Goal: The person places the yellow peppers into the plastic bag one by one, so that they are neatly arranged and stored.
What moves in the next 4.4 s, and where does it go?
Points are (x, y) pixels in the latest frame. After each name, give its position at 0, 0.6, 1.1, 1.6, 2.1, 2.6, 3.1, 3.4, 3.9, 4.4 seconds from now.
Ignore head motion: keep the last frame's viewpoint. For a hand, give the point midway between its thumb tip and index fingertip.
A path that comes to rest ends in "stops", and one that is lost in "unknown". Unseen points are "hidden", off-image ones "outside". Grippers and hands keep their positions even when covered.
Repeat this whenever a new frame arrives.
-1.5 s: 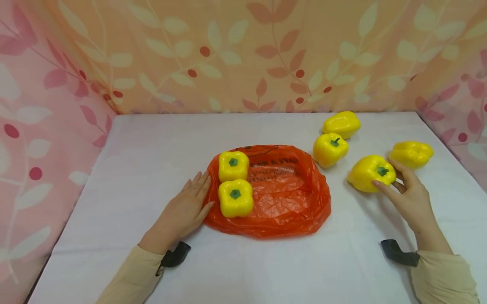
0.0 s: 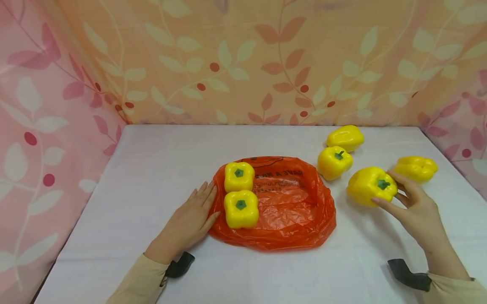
yellow bell pepper: (371, 187) (363, 184) (342, 178) (323, 176) (305, 173) (287, 172) (275, 173) (272, 175) stops
right hand: (384, 184) (374, 182) (351, 179) (330, 176) (311, 171) (292, 170) (278, 170) (273, 171) stops

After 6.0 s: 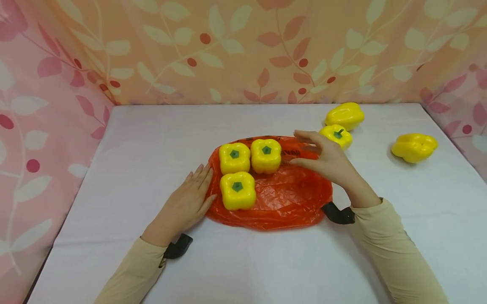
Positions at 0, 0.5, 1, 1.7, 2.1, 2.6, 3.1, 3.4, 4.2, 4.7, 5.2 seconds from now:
right hand: (293, 147) (318, 142) (340, 133) (351, 130) (347, 133) (340, 135) (341, 135) (341, 136) (343, 133) (345, 132) (347, 130)

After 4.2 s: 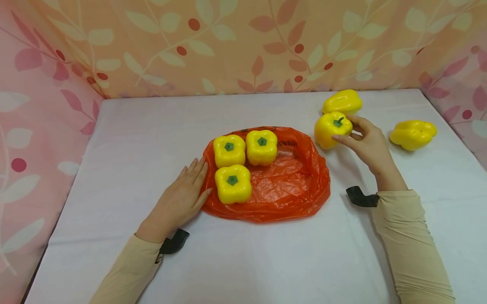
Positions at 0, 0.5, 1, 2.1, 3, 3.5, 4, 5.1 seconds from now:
yellow bell pepper: (333, 130) (334, 127) (333, 124) (312, 140) (290, 159) (279, 173) (272, 182) (270, 184)
right hand: (341, 123) (343, 122) (345, 119) (324, 138) (300, 158) (287, 171) (278, 180) (278, 182)

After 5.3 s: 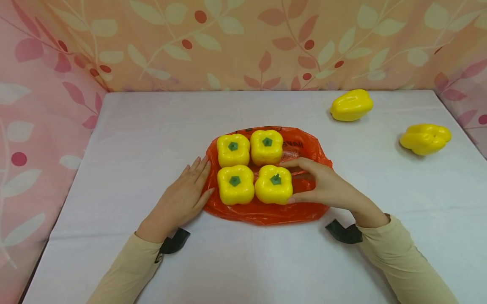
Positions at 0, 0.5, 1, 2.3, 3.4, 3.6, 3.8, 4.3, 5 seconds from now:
right hand: (283, 184) (282, 182) (282, 182) (295, 170) (356, 124) (361, 118) (368, 110) (380, 93) (366, 101)

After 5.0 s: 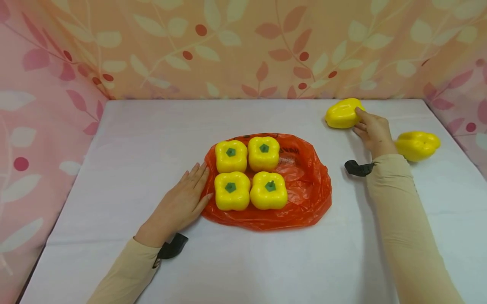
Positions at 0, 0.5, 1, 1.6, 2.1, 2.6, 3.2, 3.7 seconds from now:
yellow bell pepper: (344, 113) (340, 112) (336, 113) (329, 117) (330, 117) (335, 119) (335, 124) (329, 131)
right hand: (359, 109) (351, 109) (343, 109) (336, 109) (335, 111) (342, 114) (343, 120) (338, 129)

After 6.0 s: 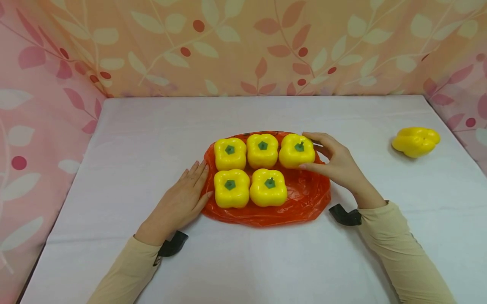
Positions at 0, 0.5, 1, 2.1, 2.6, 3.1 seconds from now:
right hand: (301, 150) (300, 150) (299, 152) (302, 150) (308, 145) (314, 140)

